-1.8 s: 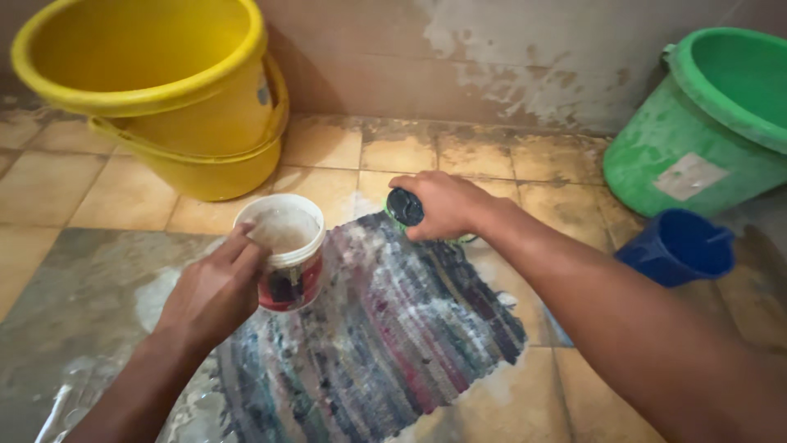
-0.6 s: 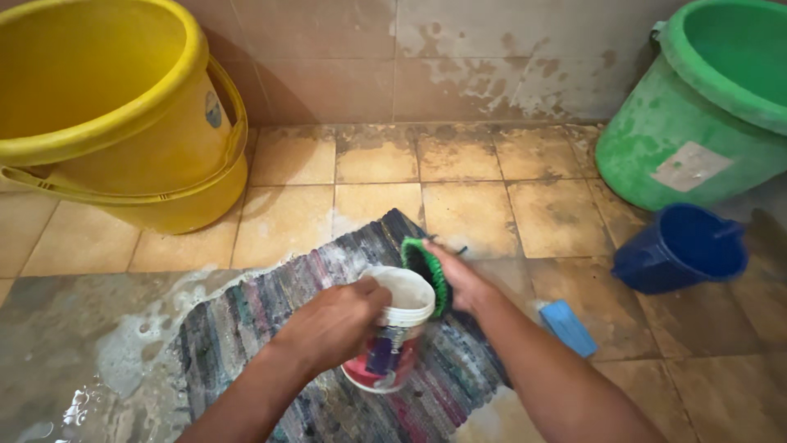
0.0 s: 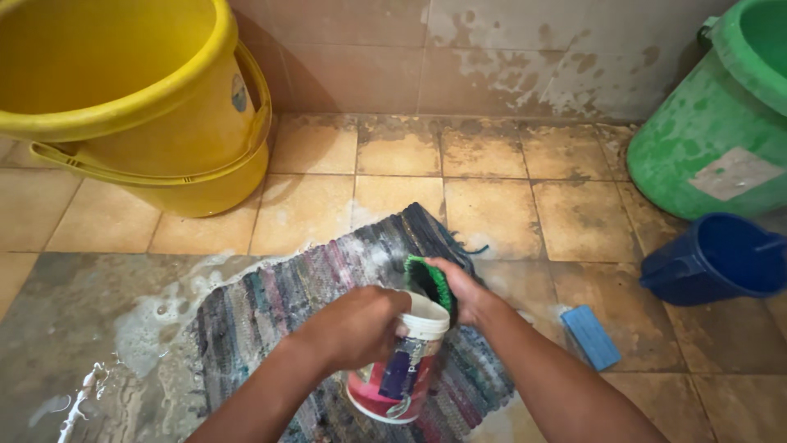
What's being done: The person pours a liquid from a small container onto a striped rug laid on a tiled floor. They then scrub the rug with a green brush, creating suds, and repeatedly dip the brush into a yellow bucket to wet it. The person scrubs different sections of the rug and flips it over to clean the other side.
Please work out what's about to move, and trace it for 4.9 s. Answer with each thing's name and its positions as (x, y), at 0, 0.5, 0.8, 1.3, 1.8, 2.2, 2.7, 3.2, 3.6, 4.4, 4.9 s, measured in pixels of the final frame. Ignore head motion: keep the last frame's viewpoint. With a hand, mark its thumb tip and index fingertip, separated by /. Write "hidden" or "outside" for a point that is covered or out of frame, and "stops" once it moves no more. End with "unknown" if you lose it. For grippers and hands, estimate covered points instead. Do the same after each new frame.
small white and red plastic tub: (400, 359) (368, 312) (285, 278) (286, 289) stops
green and black scrub brush: (432, 289) (448, 271) (444, 274) (392, 318) (439, 261) (403, 274) (406, 275) (433, 236) (406, 247) (392, 273) (430, 277)
left hand: (394, 333)/(405, 319) (351, 338)/(355, 313) (273, 309)/(275, 296) (375, 376)/(369, 337) (382, 391)/(356, 327) (378, 386)/(354, 323) (376, 389)/(355, 324) (376, 388)/(354, 326) (378, 400)/(353, 319) (379, 393)/(353, 314) (377, 401)/(354, 317)
right hand: (428, 261)/(413, 281) (434, 263)/(454, 242) (422, 290)/(423, 254) (385, 327)/(376, 295) (412, 273)/(416, 247) (391, 285)/(391, 254) (397, 285)/(392, 256) (413, 241)/(421, 212) (387, 252)/(391, 225) (386, 269)/(383, 245) (415, 296)/(407, 265)

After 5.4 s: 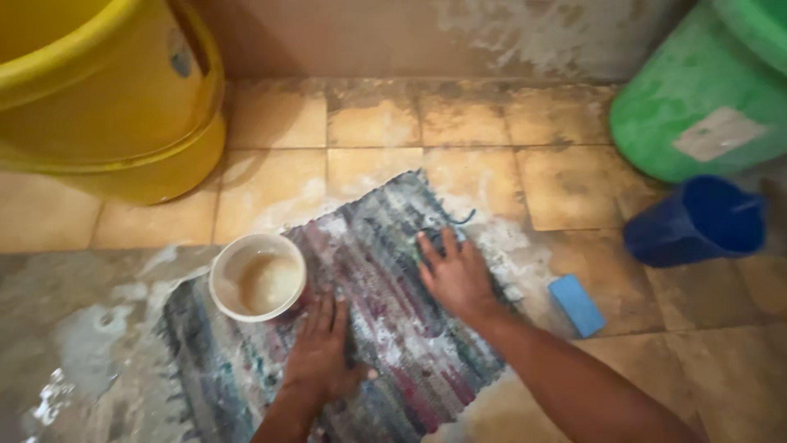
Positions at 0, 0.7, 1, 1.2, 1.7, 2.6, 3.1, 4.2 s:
green and black scrub brush: (444, 256) (438, 310) (464, 265) (437, 315) (435, 327) (494, 299) (482, 348) (403, 416)
right hand: (424, 271)/(420, 238) (426, 330)/(416, 296) (447, 273)/(445, 241) (425, 337)/(411, 299) (425, 358)/(408, 325) (469, 313)/(469, 281) (464, 365)/(459, 330) (383, 434)/(380, 399)

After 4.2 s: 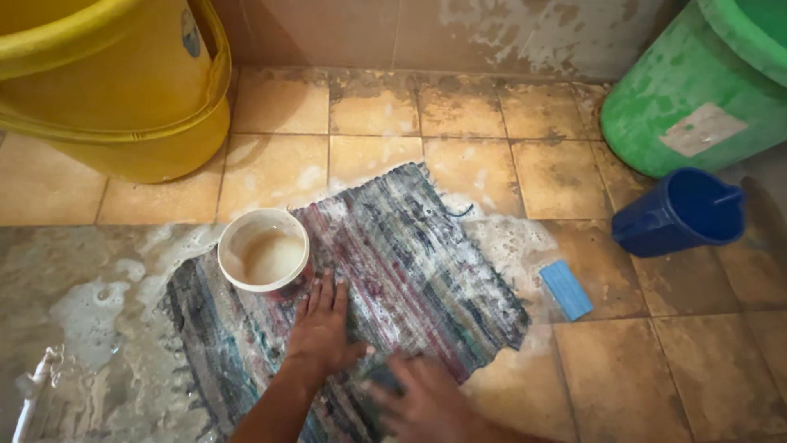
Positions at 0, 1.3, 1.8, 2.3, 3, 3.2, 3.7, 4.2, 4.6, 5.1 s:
small white and red plastic tub: (267, 253) (267, 253) (267, 253) (267, 253) (267, 253) (267, 253) (169, 266) (89, 328) (78, 335) (78, 335)
green and black scrub brush: (400, 388) (477, 310) (486, 317) (408, 379) (553, 349) (554, 349) (566, 363) stops
multicolored striped rug: (343, 298) (343, 298) (343, 298) (343, 298) (343, 298) (343, 298) (343, 298) (345, 314) (304, 342) (297, 346)
left hand: (368, 350)/(338, 277) (370, 348)/(335, 281) (369, 348)/(335, 282) (371, 347)/(336, 280) (293, 306)/(266, 271) (264, 296)/(243, 274) (160, 301)/(153, 295) (136, 348)/(56, 321) (288, 296)/(283, 329) (296, 283)/(295, 283)
right hand: (381, 402)/(378, 370) (457, 315)/(459, 283) (471, 324)/(479, 303) (395, 385)/(400, 365) (531, 356)/(549, 303) (524, 345)/(548, 302) (505, 288)/(528, 288) (488, 262)/(487, 268) (311, 432)/(285, 375) (394, 364)/(409, 329)

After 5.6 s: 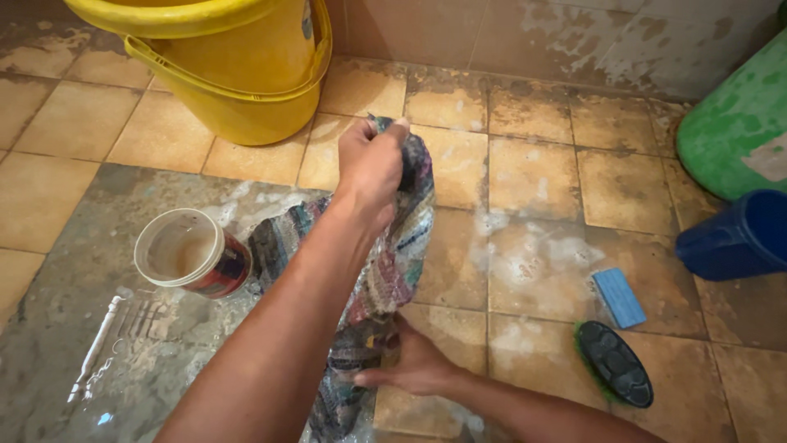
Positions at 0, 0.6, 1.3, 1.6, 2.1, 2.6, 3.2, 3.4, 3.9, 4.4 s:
multicolored striped rug: (365, 271) (373, 205) (391, 265) (391, 293) (390, 291) (386, 296) (397, 294) (397, 294) (401, 286) (403, 273)
left hand: (406, 122)/(400, 137) (266, 73)/(263, 78) (294, 277)/(295, 288) (304, 315)/(282, 325) (284, 279)/(279, 287) (263, 279)/(257, 279) (278, 280)/(259, 264) (319, 264)/(297, 248) (302, 250)/(288, 206) (305, 247)/(296, 219)
right hand: (360, 377)/(387, 312) (476, 222)/(472, 208) (497, 330)/(489, 292) (514, 270)/(532, 253) (520, 261)/(526, 259) (530, 285)/(529, 284) (541, 280)/(559, 272) (505, 224)/(526, 214) (464, 192)/(471, 187) (498, 201)/(520, 173)

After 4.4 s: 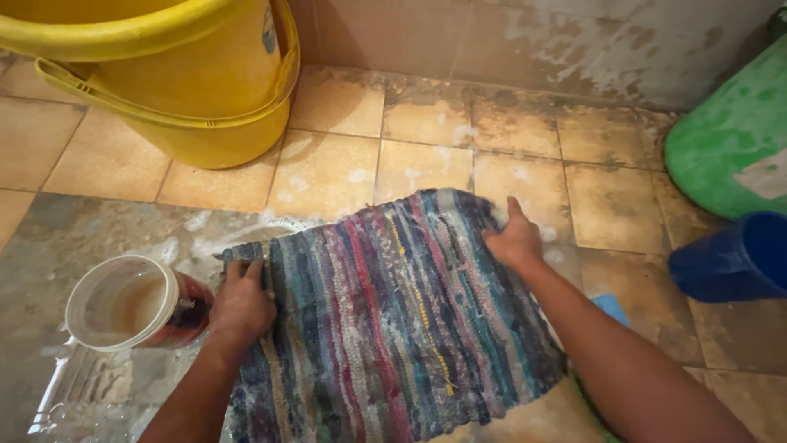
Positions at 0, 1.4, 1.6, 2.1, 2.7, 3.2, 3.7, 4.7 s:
small white and red plastic tub: (138, 304) (129, 301) (140, 292) (361, 423) (369, 326) (206, 277) (174, 288) (192, 298)
green and black scrub brush: (595, 407) (598, 383) (576, 360) (443, 323) (463, 322) (451, 351) (506, 299) (525, 303)
left hand: (271, 293)/(260, 259) (173, 288)/(155, 294) (163, 286)/(144, 297) (394, 388)/(383, 357) (396, 366)/(379, 347) (251, 293)/(217, 309) (221, 311)/(195, 301) (395, 399)/(391, 329)
right hand: (486, 229)/(507, 197) (573, 384)/(578, 335) (555, 329)/(562, 294) (436, 276)/(418, 298) (440, 313)/(449, 281) (434, 366)/(430, 338) (487, 304)/(492, 264) (508, 311)/(518, 278)

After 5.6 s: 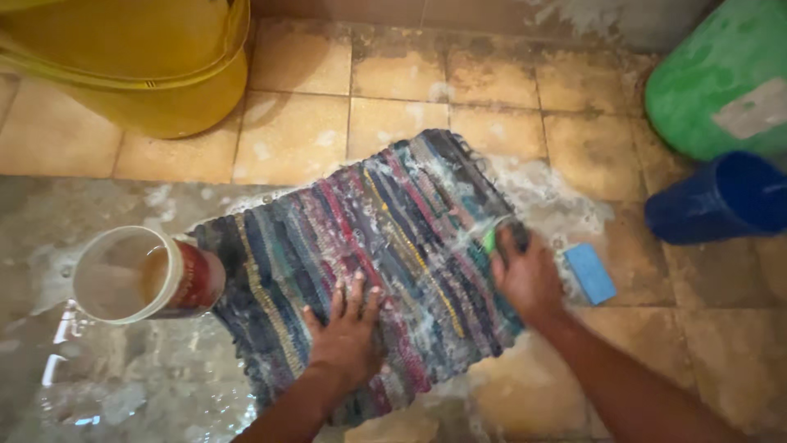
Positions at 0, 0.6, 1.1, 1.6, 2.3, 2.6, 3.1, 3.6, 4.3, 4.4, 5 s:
green and black scrub brush: (513, 250) (463, 286) (465, 322) (511, 268) (495, 243) (511, 238) (500, 298) (503, 286) (489, 266) (488, 262) (498, 224)
left hand: (377, 361)/(370, 292) (375, 358)/(368, 291) (410, 360)/(375, 286) (412, 379)/(392, 284) (418, 368)/(399, 278) (420, 367)/(400, 278) (416, 361)/(400, 273) (419, 367)/(403, 278) (420, 361)/(402, 272) (419, 366)/(403, 278) (420, 369)/(403, 283)
right hand: (459, 286)/(468, 262) (456, 281)/(457, 253) (467, 287)/(489, 266) (485, 281)/(491, 251) (475, 252)/(483, 219) (494, 252)/(509, 217) (478, 277)/(481, 241) (493, 276)/(497, 245) (469, 276)/(470, 247) (479, 258)/(481, 230) (480, 235)/(486, 204)

